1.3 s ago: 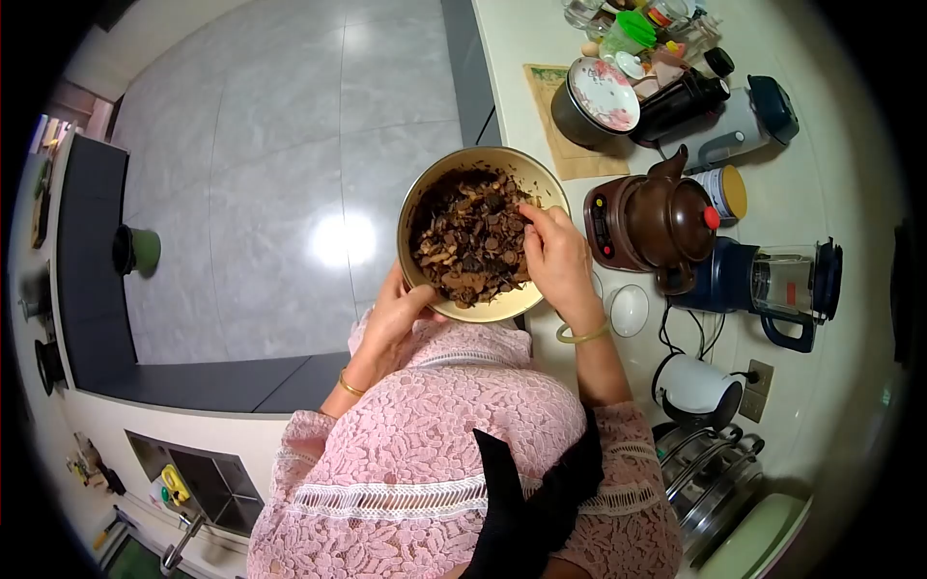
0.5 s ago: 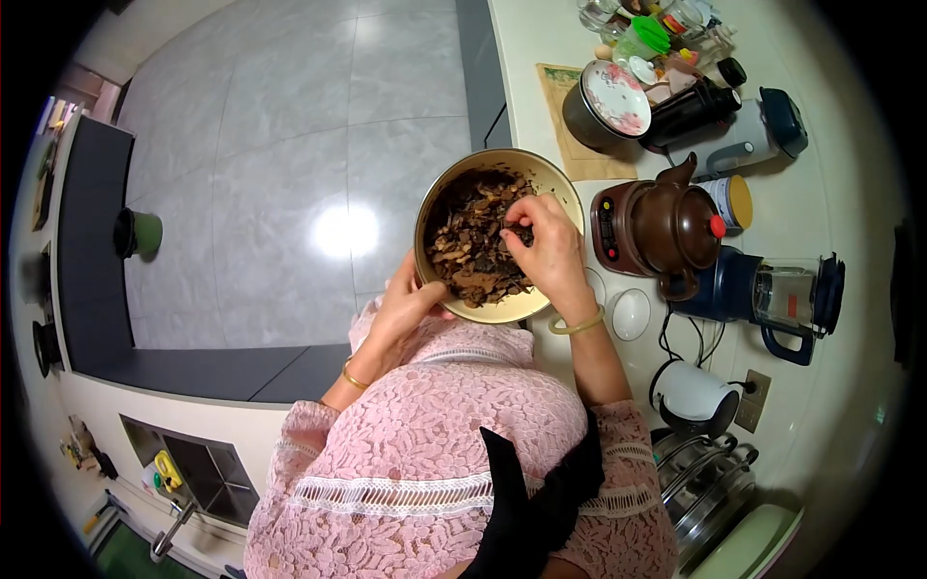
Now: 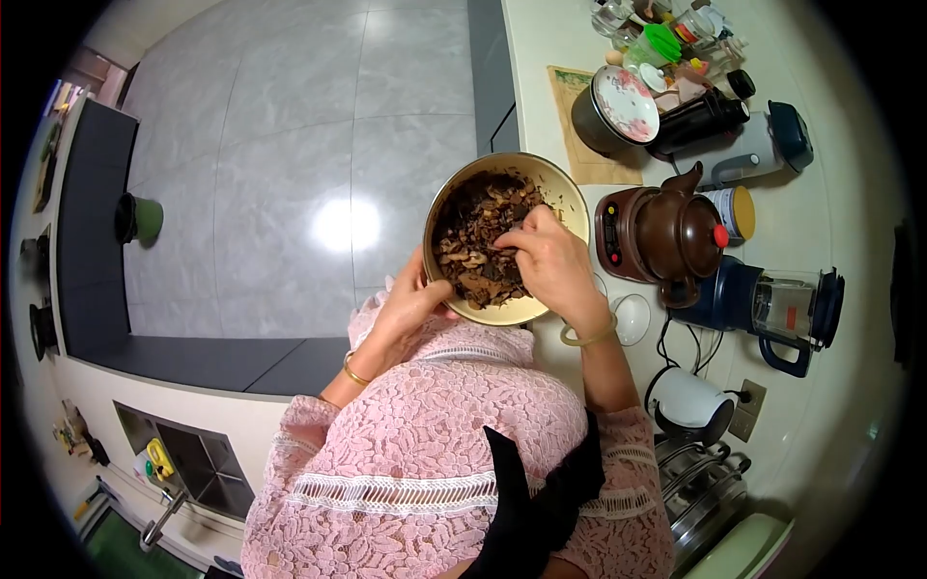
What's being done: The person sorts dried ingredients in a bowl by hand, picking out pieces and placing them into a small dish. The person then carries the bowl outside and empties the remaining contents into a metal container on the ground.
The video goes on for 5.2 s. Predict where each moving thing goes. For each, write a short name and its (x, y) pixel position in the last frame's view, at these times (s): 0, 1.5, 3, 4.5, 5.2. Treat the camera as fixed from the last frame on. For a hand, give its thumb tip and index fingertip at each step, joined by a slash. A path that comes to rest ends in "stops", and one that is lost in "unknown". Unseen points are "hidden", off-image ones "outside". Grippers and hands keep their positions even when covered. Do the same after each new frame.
left hand: (451, 287)/(445, 246) (450, 285)/(444, 244) (450, 284)/(444, 247) (450, 285)/(446, 250) (450, 268)/(447, 235)
right hand: (526, 249)/(507, 245) (540, 248)/(543, 241) (536, 232)/(536, 220) (539, 225)/(540, 219) (504, 221)/(507, 212)

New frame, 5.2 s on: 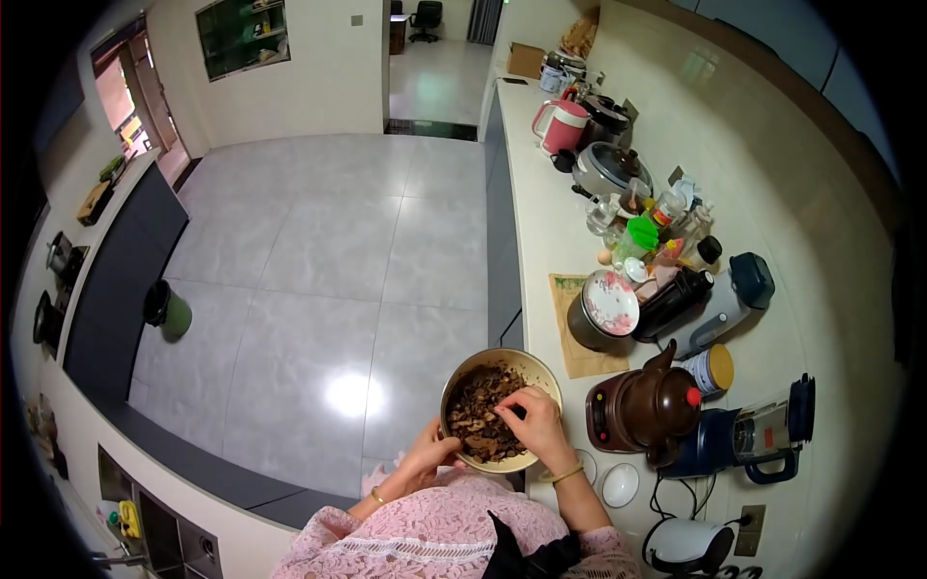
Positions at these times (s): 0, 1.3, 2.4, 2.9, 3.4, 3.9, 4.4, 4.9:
yellow enamel bowl of dried ingredients: (501, 410) (491, 399) (495, 398) (491, 399) (486, 390) (490, 401) stops
right hand: (504, 409)/(506, 403) (521, 401)/(524, 388) (549, 417)/(553, 412) (538, 414)/(547, 408) (520, 424)/(518, 425) (535, 434)/(530, 434) stops

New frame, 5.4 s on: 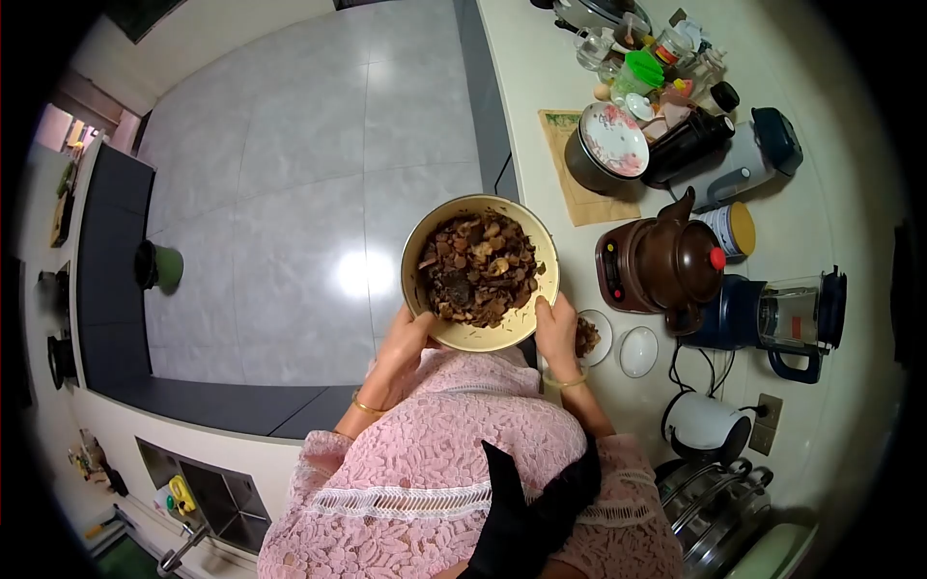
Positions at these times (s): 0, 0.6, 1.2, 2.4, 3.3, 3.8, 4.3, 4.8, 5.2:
right hand: (542, 296)/(539, 295) (542, 294)/(540, 290) (557, 283)/(565, 276) (549, 288)/(551, 281) (527, 323)/(527, 316) (504, 320)/(503, 311) (509, 297)/(509, 290) (499, 305)/(499, 283) (503, 302)/(498, 283)

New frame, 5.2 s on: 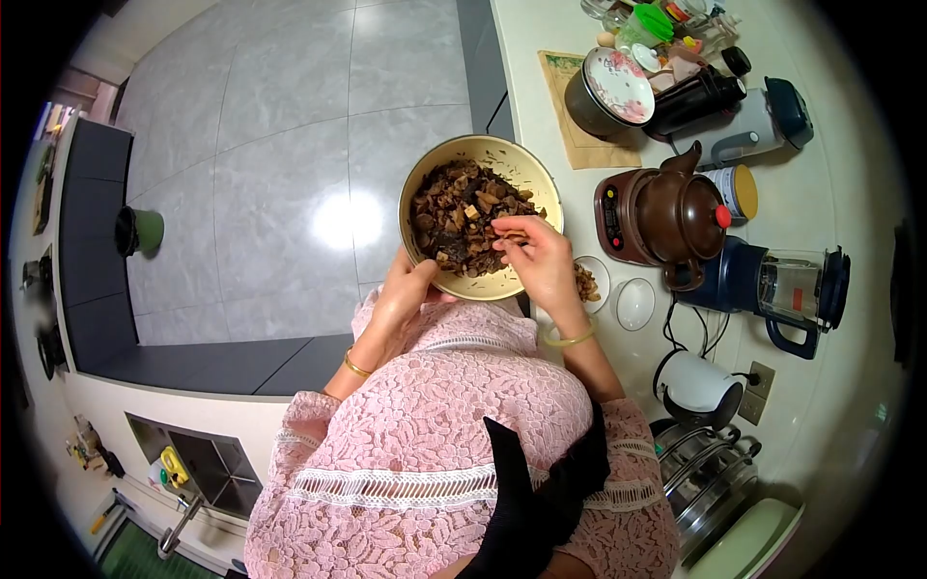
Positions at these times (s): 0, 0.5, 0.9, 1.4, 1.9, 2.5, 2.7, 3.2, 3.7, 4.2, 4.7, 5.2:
right hand: (503, 243)/(499, 221) (594, 285)/(596, 273) (605, 266)/(601, 258) (527, 257)/(517, 251) (500, 238)/(501, 224) (508, 234)/(511, 228) (518, 244)/(522, 237) (587, 292)/(589, 295) (523, 253)/(521, 244) (483, 247)/(486, 239) (499, 247)/(501, 237) (530, 247)/(528, 236)

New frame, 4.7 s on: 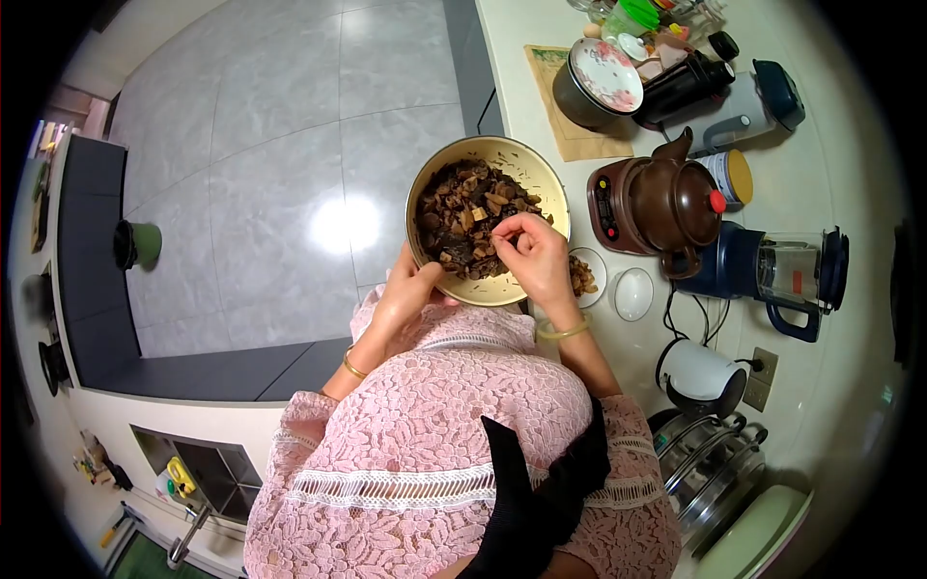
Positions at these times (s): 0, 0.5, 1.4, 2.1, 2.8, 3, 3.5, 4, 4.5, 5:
yellow enamel bowl of dried ingredients: (488, 221) (490, 222) (486, 220) (464, 209) (449, 210) (446, 226) (455, 231) (461, 227) stops
left hand: (441, 264)/(437, 241) (440, 266)/(438, 243) (431, 268)/(428, 245) (424, 267)/(419, 244) (419, 279)/(407, 252) (410, 297)/(406, 272) (424, 294)/(422, 276) (430, 287)/(429, 266) (429, 289)/(425, 269) (431, 297)/(426, 275)
right hand: (499, 242)/(500, 233) (529, 241)/(527, 230) (577, 259)/(580, 246) (492, 235)/(497, 219) (513, 224)/(512, 222) (519, 246)/(516, 244) (528, 245)/(526, 249) (535, 239)/(537, 246) (538, 242)/(541, 248) (543, 240)/(534, 211)

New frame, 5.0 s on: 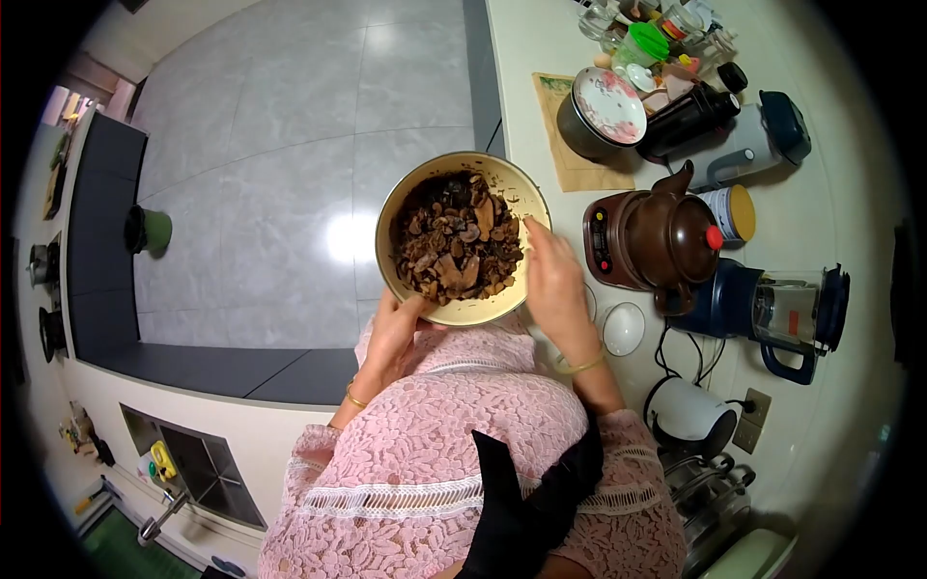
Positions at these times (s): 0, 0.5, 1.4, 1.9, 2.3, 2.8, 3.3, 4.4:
yellow enamel bowl of dried ingredients: (463, 237) (464, 240) (475, 242) (482, 247) (486, 251) (492, 254) (486, 249) (497, 259)
left hand: (426, 300)/(424, 280) (424, 303)/(422, 281) (429, 305)/(426, 283) (434, 305)/(432, 280) (438, 308)/(435, 276) (443, 307)/(439, 273) (438, 304)/(430, 271) (447, 311)/(438, 271)
right hand: (537, 255)/(531, 227) (499, 290)/(482, 276) (532, 258)/(515, 246) (505, 257)/(491, 244) (488, 273)/(467, 260) (457, 280)/(442, 272) (488, 261)/(474, 251) (493, 237)/(457, 221)

